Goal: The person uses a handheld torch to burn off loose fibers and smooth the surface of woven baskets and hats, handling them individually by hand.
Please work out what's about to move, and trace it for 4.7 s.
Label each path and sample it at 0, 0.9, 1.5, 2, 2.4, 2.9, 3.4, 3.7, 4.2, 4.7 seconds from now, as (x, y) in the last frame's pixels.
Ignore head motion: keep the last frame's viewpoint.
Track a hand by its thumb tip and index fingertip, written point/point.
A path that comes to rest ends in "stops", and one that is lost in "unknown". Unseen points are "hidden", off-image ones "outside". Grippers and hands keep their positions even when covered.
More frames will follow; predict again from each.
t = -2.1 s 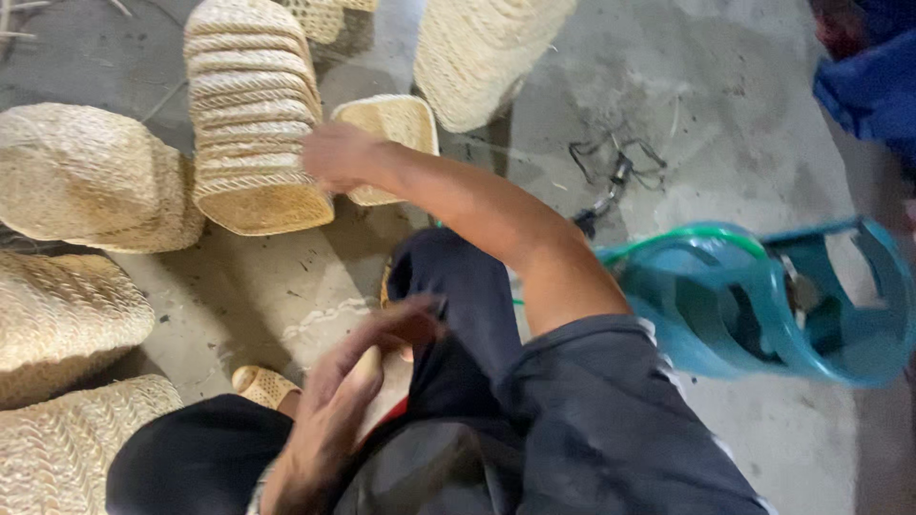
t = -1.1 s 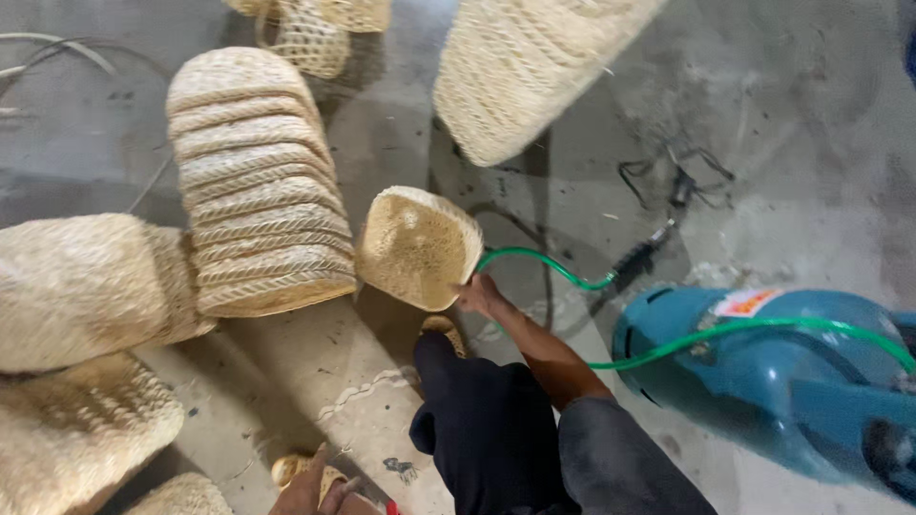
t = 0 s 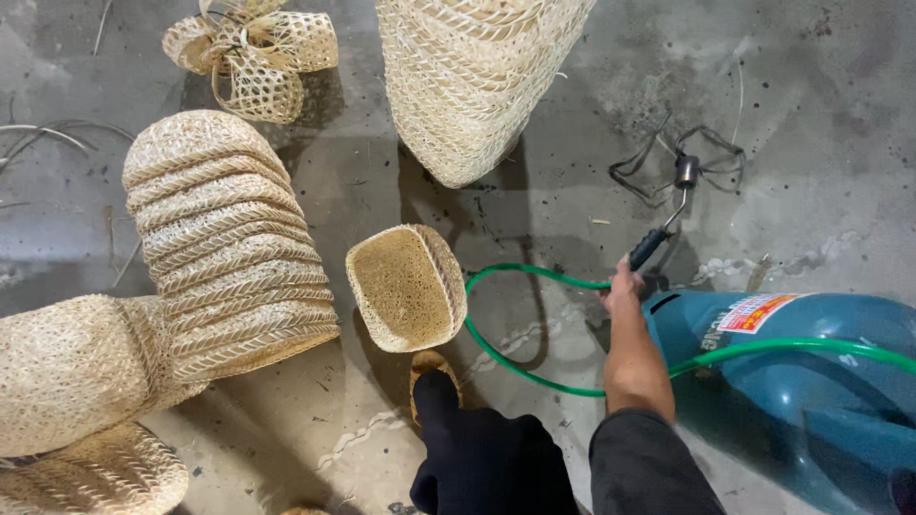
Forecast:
gas torch with green hose: (666, 226) (586, 280) (386, 354) (402, 367) (416, 390) (338, 356) outside outside outside outside
left hand: (334, 507)/(317, 482) (593, 366)/(590, 325) (417, 322)/(408, 317) (428, 337)/(421, 324) (443, 354)/(433, 330) (404, 338)/(396, 317) (302, 470)/(319, 451) (324, 491)/(330, 456) (308, 462)/(319, 455) (372, 461)/(339, 445)
right hand: (625, 253)/(618, 266) (520, 384)/(543, 350) outside (858, 436)/(858, 403) (844, 435)/(822, 411) outside (432, 388)/(404, 377) (339, 437)/(346, 420) (350, 497)/(346, 464) outside/(325, 474)

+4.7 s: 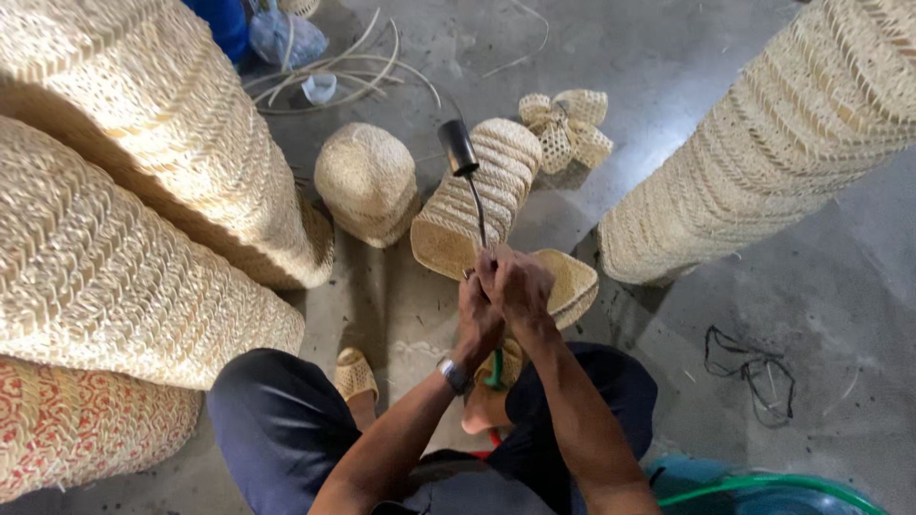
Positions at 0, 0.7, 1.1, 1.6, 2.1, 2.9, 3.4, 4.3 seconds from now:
gas torch with green hose: (482, 236) (489, 244) (488, 246) (493, 249) (559, 240) (539, 276) (532, 284) (542, 276)
red lighter: hidden hidden hidden hidden (458, 253) (427, 195) (439, 190) (473, 177)
left hand: (508, 289)/(496, 272) (516, 297)/(498, 278) (518, 302)/(501, 280) (519, 303)/(499, 285) (468, 266)/(459, 230) (434, 204)/(432, 191) (423, 170)/(449, 200) (462, 162)/(474, 188)
right hand: (476, 254)/(498, 265) (494, 252)/(506, 274) (495, 256)/(506, 278) (485, 276)/(510, 272) (554, 284)/(545, 287) (536, 320)/(534, 321) (533, 325)/(525, 327) (540, 322)/(532, 318)

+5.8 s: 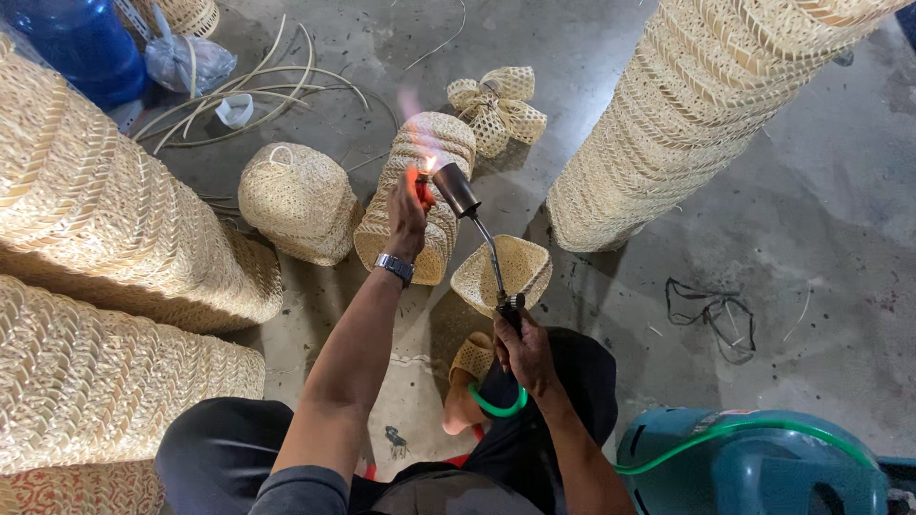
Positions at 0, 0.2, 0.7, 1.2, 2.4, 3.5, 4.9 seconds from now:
gas torch with green hose: (497, 272) (510, 255) (515, 240) (535, 258) (460, 248) (460, 261) (452, 263)
red lighter: (424, 187) (430, 234) (497, 275) (554, 311) hidden hidden hidden
left hand: (400, 166)/(422, 192) (414, 219)/(437, 236) (494, 282)/(513, 273) (526, 295)/(536, 285) (473, 286)/(473, 281) (471, 311)/(479, 303) (468, 312)/(466, 286)
right hand: (499, 318)/(496, 324) (503, 306)/(505, 311) (510, 298)/(513, 288) (567, 329)/(560, 316) (535, 361)/(559, 323) (459, 321)/(463, 316) (454, 323)/(456, 318)

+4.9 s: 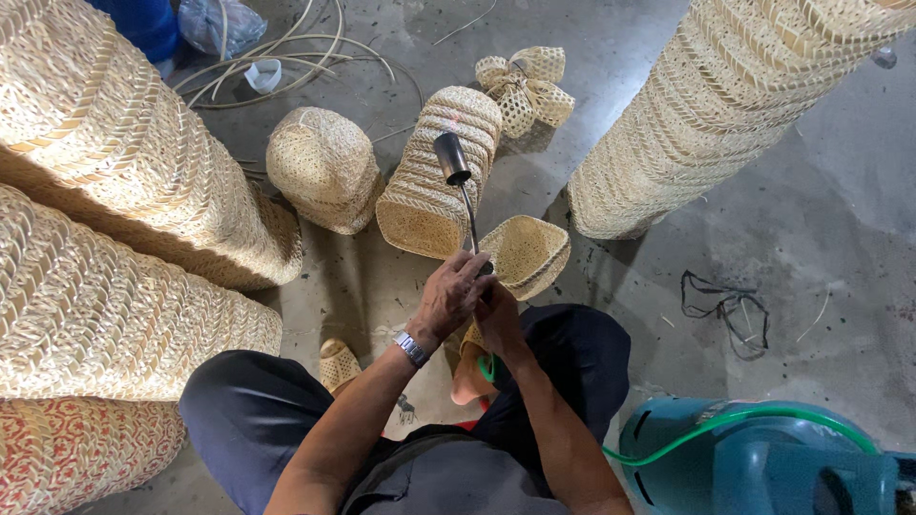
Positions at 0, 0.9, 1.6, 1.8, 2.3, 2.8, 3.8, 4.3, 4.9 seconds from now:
small square woven basket: (525, 256) (525, 256) (525, 256) (525, 256) (525, 256) (525, 256) (525, 256) (525, 256) (505, 248)
gas torch with green hose: (474, 235) (474, 234) (473, 235) (474, 233) (471, 232) (472, 232) (472, 231) (507, 214) (528, 193)
left hand: (488, 281)/(488, 256) (489, 279)/(489, 257) (489, 284)/(487, 250) (486, 284)/(486, 253) (483, 278)/(484, 251) (485, 276)/(485, 253) (487, 273)/(486, 251) (442, 270)/(439, 262) (491, 271)/(498, 288)
right hand: (470, 297)/(472, 292) (471, 295)/(472, 291) (472, 298)/(475, 295) (474, 299)/(473, 294) (469, 295)/(471, 291) (469, 296)/(471, 288) (468, 294)/(470, 286) (497, 260)/(502, 266) (516, 229)/(518, 246)

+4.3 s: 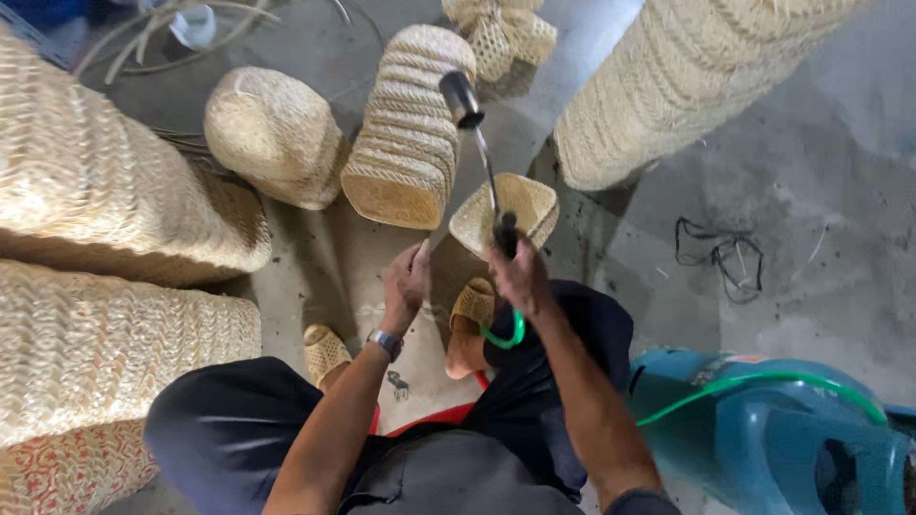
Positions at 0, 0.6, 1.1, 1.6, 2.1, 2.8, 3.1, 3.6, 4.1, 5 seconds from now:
small square woven basket: (504, 216) (494, 214) (514, 207) (443, 159) (379, 190) (310, 201) (330, 203) (285, 180) (283, 188) (397, 270)
gas torch with green hose: (494, 193) (516, 166) (525, 164) (474, 216) (419, 237) (478, 227) (444, 236) (451, 234) (430, 227) (456, 156)
left hand: (426, 255)/(422, 245) (480, 244)/(488, 260) (486, 258)/(490, 251) (405, 221)/(395, 189) (345, 255)/(315, 210) (265, 259)/(228, 215) (293, 269)/(257, 216) (279, 262)/(222, 219) (302, 263)/(256, 233) (313, 280)/(298, 254)
right hand: (485, 247)/(491, 251) (505, 210)/(508, 228) (521, 214)/(519, 230) (499, 260)/(502, 268) (458, 282)/(460, 285) (497, 277)/(506, 299) (462, 280)/(475, 298) (471, 282)/(487, 287) (451, 269)/(453, 265) (471, 228)/(492, 215)

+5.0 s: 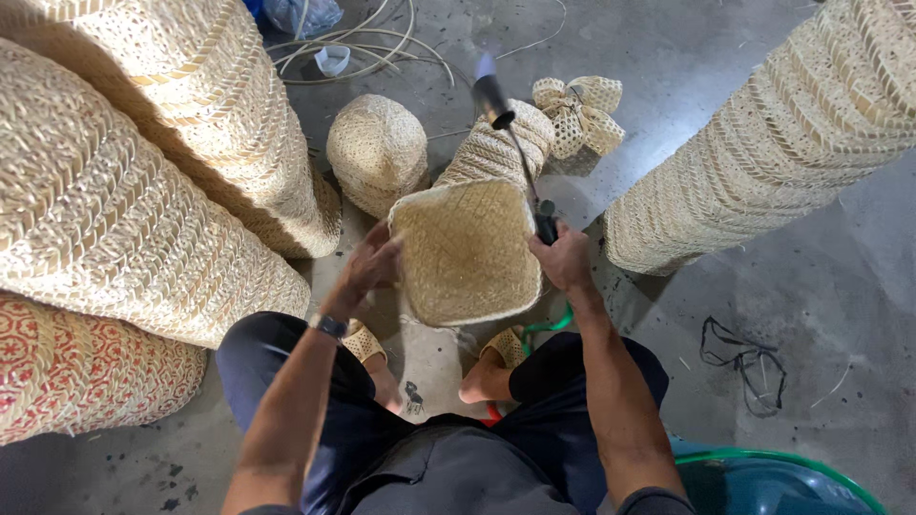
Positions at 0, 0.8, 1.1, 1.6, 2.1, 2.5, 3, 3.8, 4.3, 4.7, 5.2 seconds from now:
small square woven basket: (465, 252) (409, 181) (383, 159) (360, 154) (380, 165) (411, 185) (420, 196) (398, 195) (388, 193) (388, 185) (396, 225)
gas torch with green hose: (530, 180) (449, 249) (457, 239) (479, 253) (510, 223) (495, 217) (487, 245) (493, 244) (535, 244) (524, 248) (520, 240)
left hand: (395, 246)/(383, 228) (369, 230)/(357, 210) (353, 228)/(329, 207) (343, 221)/(307, 203) (343, 219)/(329, 204) (358, 213)/(354, 198) (366, 207)/(364, 207) (344, 195)/(337, 173) (370, 158)/(372, 140) (381, 173)/(367, 154) (357, 195)/(363, 199)
right hand: (528, 237)/(546, 233) (475, 276)/(489, 290) (476, 278)/(489, 277) (503, 282)/(515, 285) (530, 258)/(536, 280) (515, 254)/(521, 272) (508, 278)/(513, 285) (528, 283)/(530, 303) (569, 279)/(574, 311) (556, 279)/(564, 309) (560, 267)/(568, 299)

